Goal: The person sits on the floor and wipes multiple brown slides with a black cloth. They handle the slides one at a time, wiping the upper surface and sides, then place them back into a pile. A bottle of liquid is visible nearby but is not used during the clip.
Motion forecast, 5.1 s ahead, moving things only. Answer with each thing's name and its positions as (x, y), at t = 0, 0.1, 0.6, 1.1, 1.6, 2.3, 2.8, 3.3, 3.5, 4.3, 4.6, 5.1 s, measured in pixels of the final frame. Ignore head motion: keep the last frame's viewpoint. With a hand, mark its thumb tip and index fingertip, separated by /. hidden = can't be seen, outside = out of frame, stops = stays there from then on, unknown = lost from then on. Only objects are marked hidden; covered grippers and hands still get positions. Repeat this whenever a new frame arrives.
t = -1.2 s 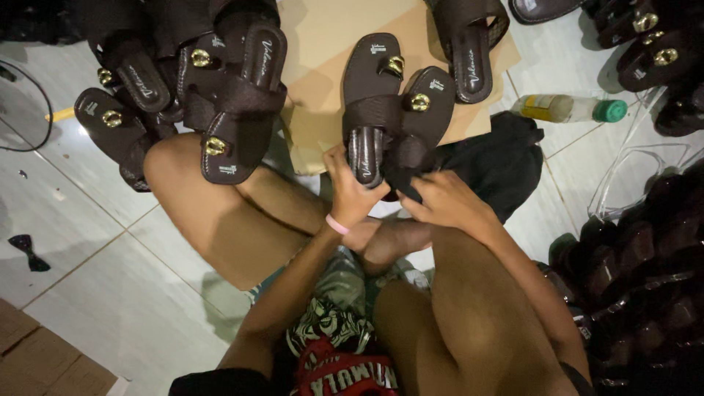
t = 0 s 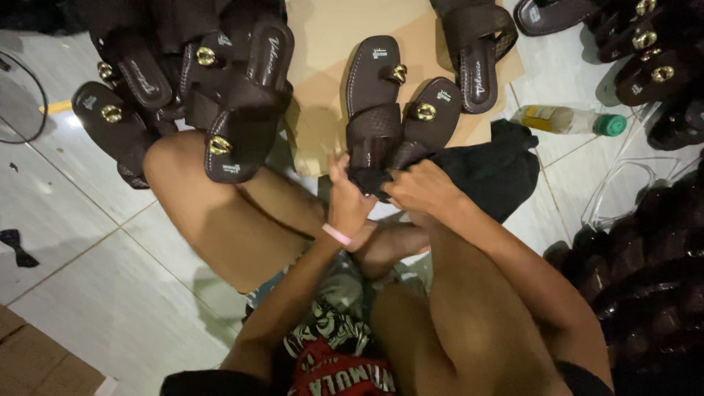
brown slide with gold ornament: (374, 108) (367, 111) (381, 111) (372, 110) (372, 114) (350, 106) outside stops
brown slide with gold ornament: (425, 130) (425, 130) (425, 130) (425, 130) (425, 130) (414, 137) outside stops
brown slide with gold ornament: (249, 102) (249, 102) (249, 102) (249, 102) (249, 102) (249, 102) (249, 102) (268, 88) (339, 133) (366, 106) (375, 101) (374, 105)
brown slide with gold ornament: (474, 42) (474, 42) (474, 42) (474, 42) (474, 42) (474, 42) (474, 42) (461, 10) (432, 77) (423, 98) stops
black cloth: (484, 176) (486, 173) (487, 171) (494, 159) (500, 164) (489, 166) (492, 159) (493, 148) (495, 157) (539, 167) (513, 157) (503, 167)
plastic bottle with green cap: (572, 121) (572, 121) (572, 121) (572, 121) (572, 121) (572, 121) (572, 121) (572, 121) (572, 121) (572, 121) (572, 121) (555, 101)
left hand: (379, 187)/(333, 151) (379, 190)/(330, 150) (366, 186)/(337, 141) (393, 182)/(349, 129) (382, 171)/(386, 149) (368, 168)/(362, 146) (331, 15)/outside (272, 100)/(274, 81) (319, 142)/(326, 136) (352, 135)/(375, 113) (392, 134)/(401, 113) (386, 129)/(395, 115)
right hand: (395, 202)/(395, 192) (397, 201)/(395, 195) (421, 198)/(420, 191) (414, 116)/(437, 119) (399, 148)/(426, 147) (471, 154)/(471, 157) (456, 130)/(474, 124) (440, 71)/(481, 64) (433, 132)/(472, 130) (588, 128)/(633, 123) (506, 101)/(557, 83) (529, 91)/(539, 86)

